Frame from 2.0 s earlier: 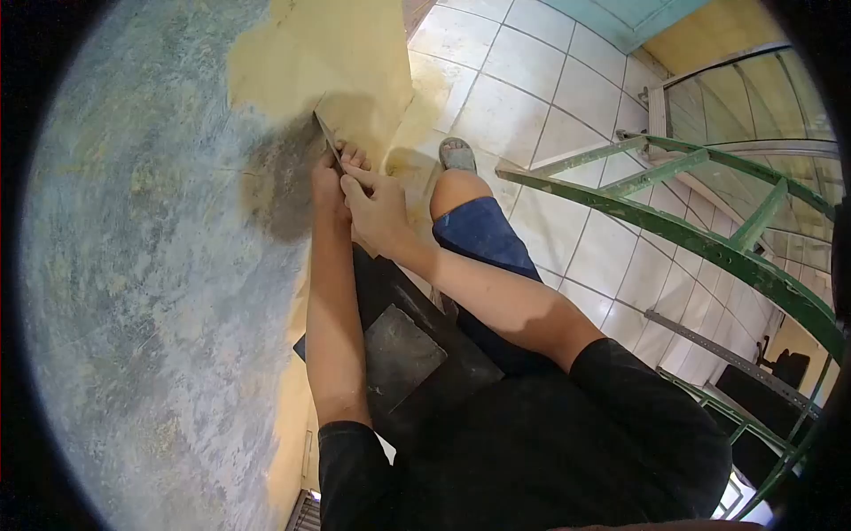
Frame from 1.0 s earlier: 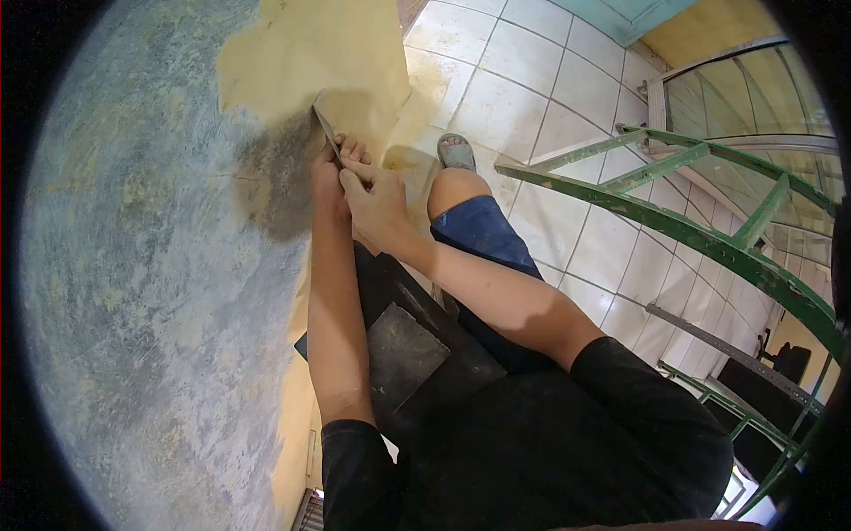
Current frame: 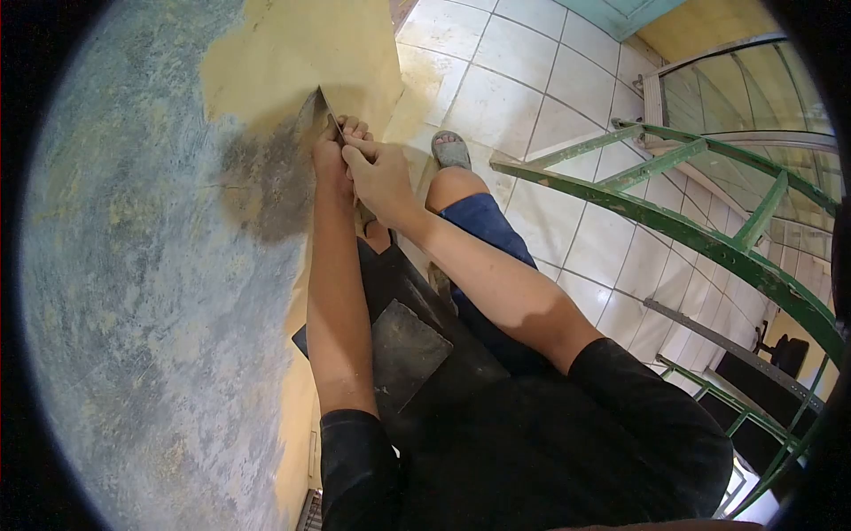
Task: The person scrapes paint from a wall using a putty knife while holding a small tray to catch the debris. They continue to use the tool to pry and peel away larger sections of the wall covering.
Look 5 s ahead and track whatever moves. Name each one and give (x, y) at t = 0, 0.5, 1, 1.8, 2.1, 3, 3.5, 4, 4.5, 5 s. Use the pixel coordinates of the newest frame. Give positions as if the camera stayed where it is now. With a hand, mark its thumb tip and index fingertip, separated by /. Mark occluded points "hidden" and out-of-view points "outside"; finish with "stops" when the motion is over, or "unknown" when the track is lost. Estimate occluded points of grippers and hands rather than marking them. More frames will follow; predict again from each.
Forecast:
metal putty knife: (332, 122) (323, 144) (334, 119) (337, 116) (332, 138) (339, 118) (334, 128) (344, 105) (332, 126) (345, 102)
left hand: (334, 114)/(342, 121) (322, 136)/(333, 145) (336, 111)/(343, 119) (337, 109)/(347, 116) (333, 127)/(341, 135) (348, 112)/(349, 117) (343, 124)/(344, 129) (354, 101)/(355, 108) (341, 122)/(344, 128) (353, 101)/(356, 106)
right hand: (350, 149)/(345, 142) (343, 175)/(343, 161) (352, 146)/(347, 141) (357, 140)/(352, 135) (355, 160)/(352, 167) (361, 140)/(359, 153) (358, 150)/(356, 161) (364, 127)/(356, 131) (352, 152)/(349, 145) (361, 125)/(359, 122)

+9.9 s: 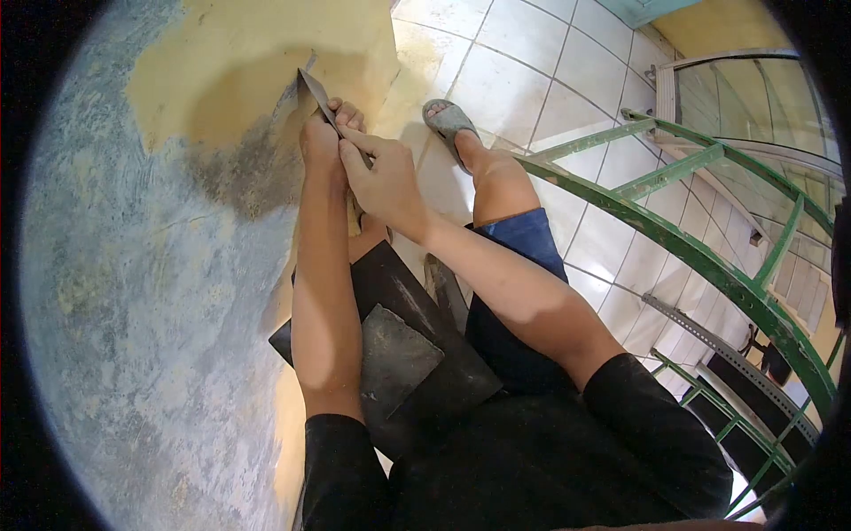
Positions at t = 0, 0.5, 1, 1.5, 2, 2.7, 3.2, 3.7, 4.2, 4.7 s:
metal putty knife: (323, 105) (326, 85) (320, 110) (331, 86) (330, 87) (332, 88) (321, 113) (313, 125) (314, 127) (320, 103)
left hand: (333, 101)/(334, 104) (335, 83)/(338, 84) (332, 111)/(334, 112) (343, 85)/(345, 85) (338, 91)/(341, 92) (342, 88)/(344, 89) (322, 107)/(340, 104) (314, 124)/(339, 123) (318, 126)/(333, 130) (328, 104)/(327, 114)
right hand: (347, 141)/(345, 124) (347, 124)/(340, 113) (349, 152)/(344, 134) (357, 121)/(355, 108) (354, 124)/(350, 113) (358, 123)/(353, 110) (346, 149)/(341, 137) (338, 159)/(332, 149) (336, 155)/(325, 153) (336, 136)/(332, 158)

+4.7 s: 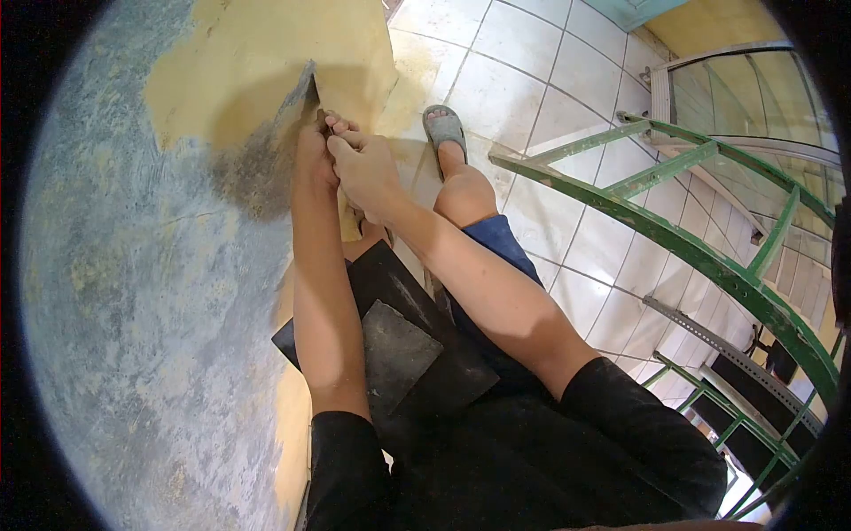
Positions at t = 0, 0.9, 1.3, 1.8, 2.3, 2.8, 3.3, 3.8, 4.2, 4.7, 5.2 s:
metal putty knife: (319, 110) (300, 150) (306, 141) (312, 126) (337, 101) (305, 176) (314, 155) (343, 109) (321, 142) (300, 170) (334, 112)
left hand: (327, 111)/(325, 121) (305, 145)/(309, 153) (312, 136)/(315, 147) (318, 121)/(317, 134) (344, 105)/(350, 109) (309, 177)/(315, 177) (313, 158)/(323, 159) (345, 119)/(347, 120) (329, 143)/(332, 148) (298, 163)/(305, 171) (334, 115)/(345, 119)
right hand: (334, 141)/(330, 161) (317, 184)/(316, 207) (324, 173)/(325, 196) (325, 155)/(326, 177) (345, 120)/(344, 130) (320, 206)/(320, 218) (329, 184)/(329, 191) (343, 128)/(346, 128) (338, 165)/(344, 178) (314, 202)/(323, 227) (341, 133)/(340, 135)

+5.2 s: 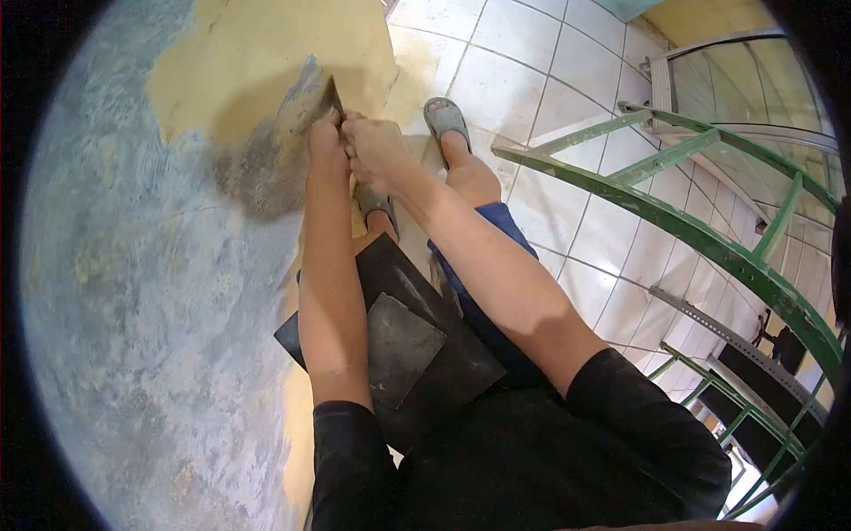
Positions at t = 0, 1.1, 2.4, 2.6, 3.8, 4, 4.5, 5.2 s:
metal putty knife: (336, 106) (327, 120) (334, 98) (338, 101) (318, 122) (328, 98) (322, 118) (327, 110)
left hand: (336, 110)/(348, 113) (330, 118)/(337, 124) (336, 101)/(341, 105) (341, 102)/(345, 109) (319, 119)/(326, 129) (333, 95)/(337, 103) (332, 121)/(333, 122) (334, 111)/(335, 113)
right hand: (344, 126)/(342, 127) (339, 140)/(342, 149) (349, 117)/(349, 132) (355, 124)/(356, 142) (341, 147)/(340, 158) (345, 123)/(347, 141) (353, 144)/(351, 148) (350, 134)/(352, 147)

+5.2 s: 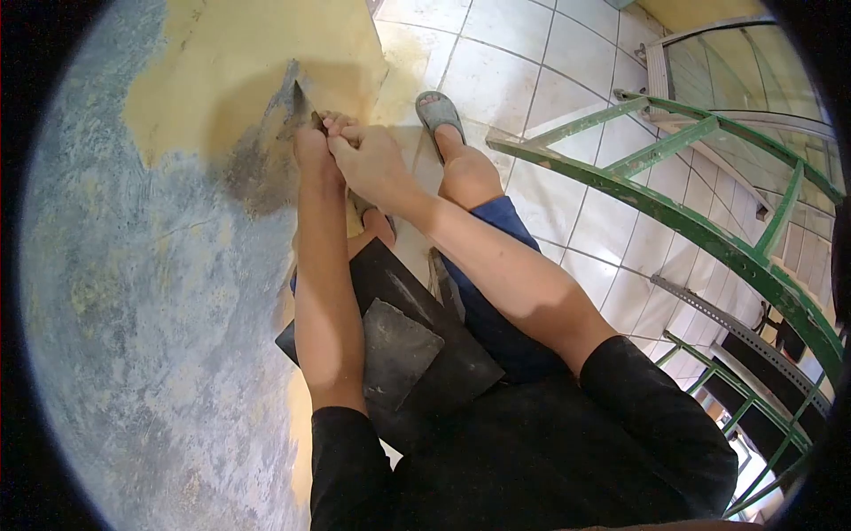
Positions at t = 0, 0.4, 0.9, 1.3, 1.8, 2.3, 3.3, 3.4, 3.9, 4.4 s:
metal putty knife: (312, 114) (312, 107) (311, 113) (290, 161) (301, 115) (301, 124) (304, 118) (298, 130) (291, 115) (297, 120)
left hand: (321, 114)/(321, 117) (323, 108)/(325, 111) (319, 111)/(322, 114) (296, 156)/(298, 157) (314, 112)/(314, 112) (310, 119)/(312, 121) (313, 114)/(315, 116) (308, 128)/(309, 130) (296, 114)/(298, 117) (303, 115)/(306, 117)
right hand: (336, 138)/(339, 151) (338, 134)/(339, 147) (338, 138)/(344, 153) (315, 199)/(323, 208) (323, 148)/(331, 162) (328, 154)/(336, 168) (335, 143)/(344, 154) (332, 163)/(341, 172) (314, 157)/(323, 171) (325, 148)/(335, 160)

